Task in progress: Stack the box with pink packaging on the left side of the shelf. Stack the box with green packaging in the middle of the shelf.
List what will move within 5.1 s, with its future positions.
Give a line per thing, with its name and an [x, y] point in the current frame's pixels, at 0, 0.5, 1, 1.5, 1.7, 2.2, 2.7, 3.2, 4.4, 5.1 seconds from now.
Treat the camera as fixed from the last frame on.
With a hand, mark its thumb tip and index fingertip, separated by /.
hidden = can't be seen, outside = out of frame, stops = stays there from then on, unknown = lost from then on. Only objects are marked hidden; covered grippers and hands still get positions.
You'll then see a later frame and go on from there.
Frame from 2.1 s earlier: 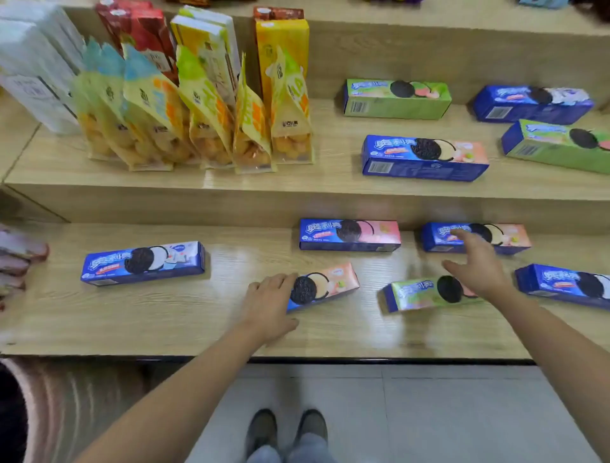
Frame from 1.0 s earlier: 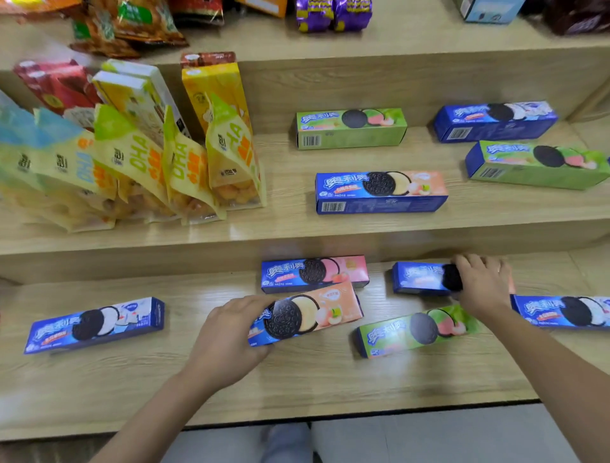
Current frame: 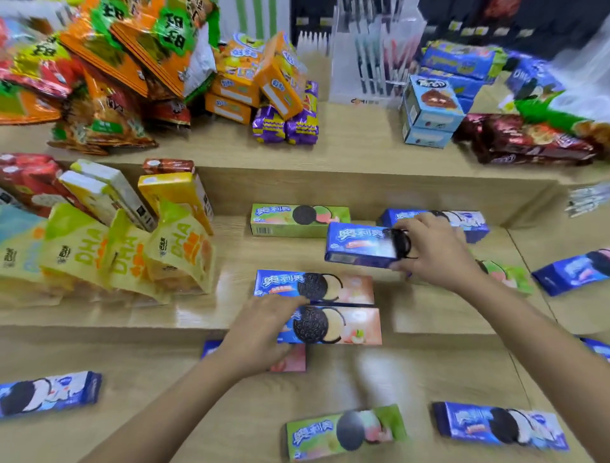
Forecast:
blue and peach-pink Oreo box: [319, 326] [316, 307] [314, 306] [313, 309] [313, 310] [305, 296] stops
blue and peach-pink Oreo box: [386, 245] [323, 248] [324, 250] [315, 250] [315, 251] [305, 240] stops
blue and peach-pink Oreo box: [315, 287] [315, 287] [315, 287] [315, 281] [314, 281] [304, 268] stops
green Oreo box: [300, 220] [300, 220] [300, 220] [300, 220] [300, 220] [300, 220] [300, 220] [301, 208] [470, 299] [476, 299]
left hand: [289, 344]/[307, 303] [298, 328]/[304, 298] [286, 313]/[248, 262] [250, 255]/[270, 248] [250, 257]/[271, 250] [251, 245]/[265, 241] [248, 202]/[242, 205] [273, 220]/[263, 206] [433, 313]/[412, 285] [286, 318]/[258, 268]
right hand: [391, 269]/[397, 230] [325, 264]/[327, 234] [359, 236]/[358, 222] [375, 258]/[359, 252] [367, 262]/[363, 251] [352, 257]/[346, 245] [360, 212]/[363, 207] [337, 225]/[341, 207] [506, 324]/[520, 301] [345, 327]/[358, 274]

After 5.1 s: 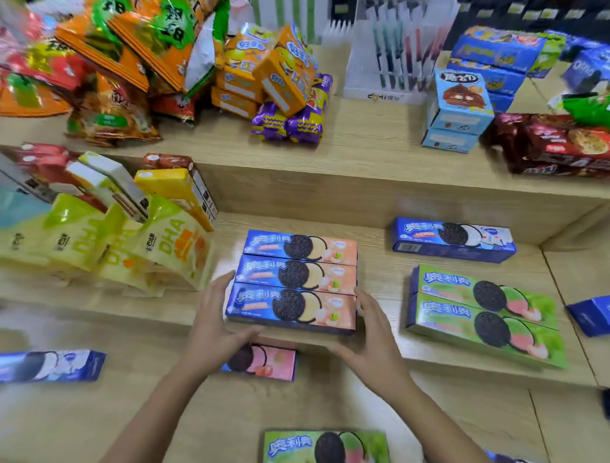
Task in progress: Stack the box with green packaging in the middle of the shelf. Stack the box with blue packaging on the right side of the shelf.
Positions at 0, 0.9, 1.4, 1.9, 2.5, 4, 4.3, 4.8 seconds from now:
blue and peach-pink Oreo box: [292, 307] [297, 269] [290, 269] stops
blue and peach-pink Oreo box: [300, 247] [304, 218] stops
blue and peach-pink Oreo box: [295, 274] [301, 242] [296, 239] stops
green Oreo box: [488, 332] [488, 332] [488, 332] [488, 332] [488, 332] [477, 314] [462, 302] [461, 303]
green Oreo box: [486, 295] [486, 295] [486, 295] [486, 295] [486, 295] [470, 283] [454, 272] [455, 272]
green Oreo box: [326, 447] [326, 447] [326, 447] [331, 454] [422, 414] [477, 352] [464, 338] [469, 343]
left hand: [264, 329]/[243, 273] [271, 282]/[248, 234] [299, 341]/[299, 304] outside/[326, 447] [386, 444]/[408, 394] [437, 373]/[411, 279] [431, 363]/[399, 270] [423, 234]/[390, 212]
right hand: [327, 345]/[348, 289] [326, 294]/[347, 250] [394, 328]/[408, 285] [515, 383]/[530, 339] [551, 406]/[559, 368] [521, 392]/[534, 303] [507, 377]/[516, 290] [506, 252]/[516, 234]

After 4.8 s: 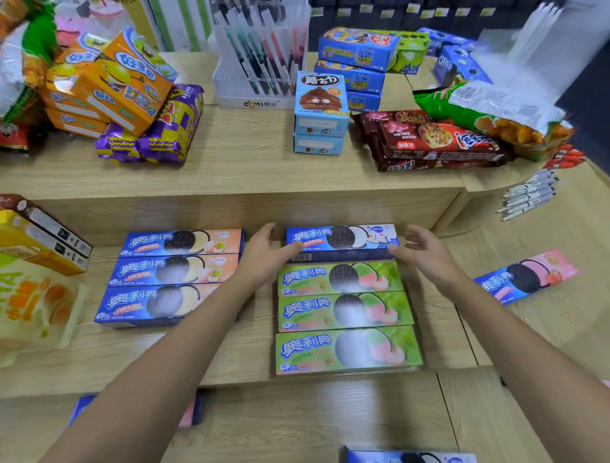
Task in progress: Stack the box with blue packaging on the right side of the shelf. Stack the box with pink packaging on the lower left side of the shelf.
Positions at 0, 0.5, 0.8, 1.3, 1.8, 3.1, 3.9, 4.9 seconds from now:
blue and white Oreo box: [342, 242] [344, 232] [376, 239] outside outside [347, 431] [359, 428] [359, 428]
blue and white Oreo box: [410, 457] [410, 457] [410, 457] [410, 457] [410, 457] [345, 396] stops
blue and pink strawberry Oreo box: [522, 278] [522, 278] [522, 278] [522, 278] [522, 278] [522, 278] [518, 276] [492, 301]
blue and pink strawberry Oreo box: [569, 386] [569, 386] [569, 386] [569, 386] [569, 386] [569, 386] [569, 386] [569, 398]
left hand: [303, 245]/[276, 225] [307, 252]/[286, 228] [327, 265]/[305, 229] outside outside outside/[304, 410] [552, 322]/[550, 270] [537, 329]/[528, 287]
right hand: [386, 250]/[398, 229] [383, 242]/[391, 223] [431, 259]/[446, 231] outside outside [390, 459]/[394, 409] outside [596, 419]/[579, 384]

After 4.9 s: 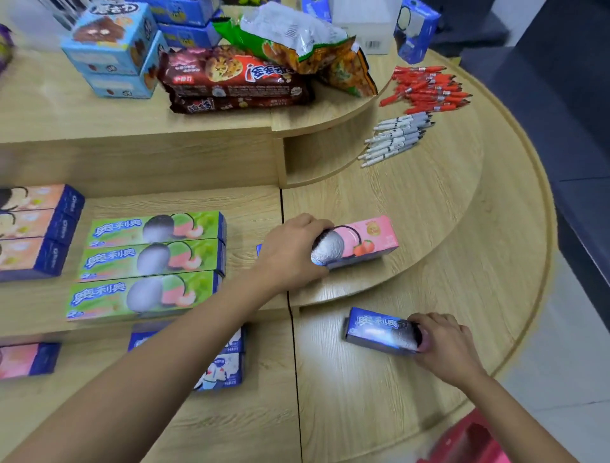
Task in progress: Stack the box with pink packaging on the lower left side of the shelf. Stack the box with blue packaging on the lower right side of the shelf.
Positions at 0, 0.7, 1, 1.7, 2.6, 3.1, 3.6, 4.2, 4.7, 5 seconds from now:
blue and pink strawberry Oreo box: [329, 245] outside outside outside outside outside outside outside stops
blue and pink strawberry Oreo box: [396, 333] [210, 413] [64, 448] outside outside outside outside outside stops
left hand: [329, 267]/[332, 227] outside outside outside outside outside outside outside outside outside
right hand: [411, 350]/[408, 320] [232, 451]/[230, 395] outside/[85, 431] outside outside outside outside outside outside outside

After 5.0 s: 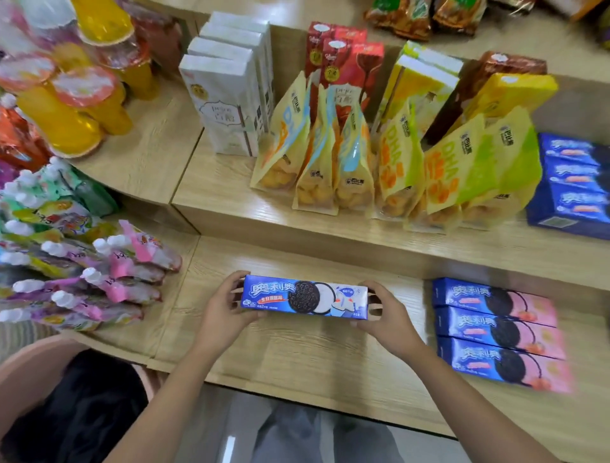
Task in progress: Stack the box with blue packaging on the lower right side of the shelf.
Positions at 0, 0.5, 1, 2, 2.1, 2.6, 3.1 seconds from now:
blue and white Oreo box: [305, 298] [547, 369] outside outside stops
left hand: [261, 318]/[254, 277] [474, 367]/[465, 308] outside outside outside outside outside
right hand: [354, 327]/[358, 289] [598, 429]/outside outside outside outside outside outside

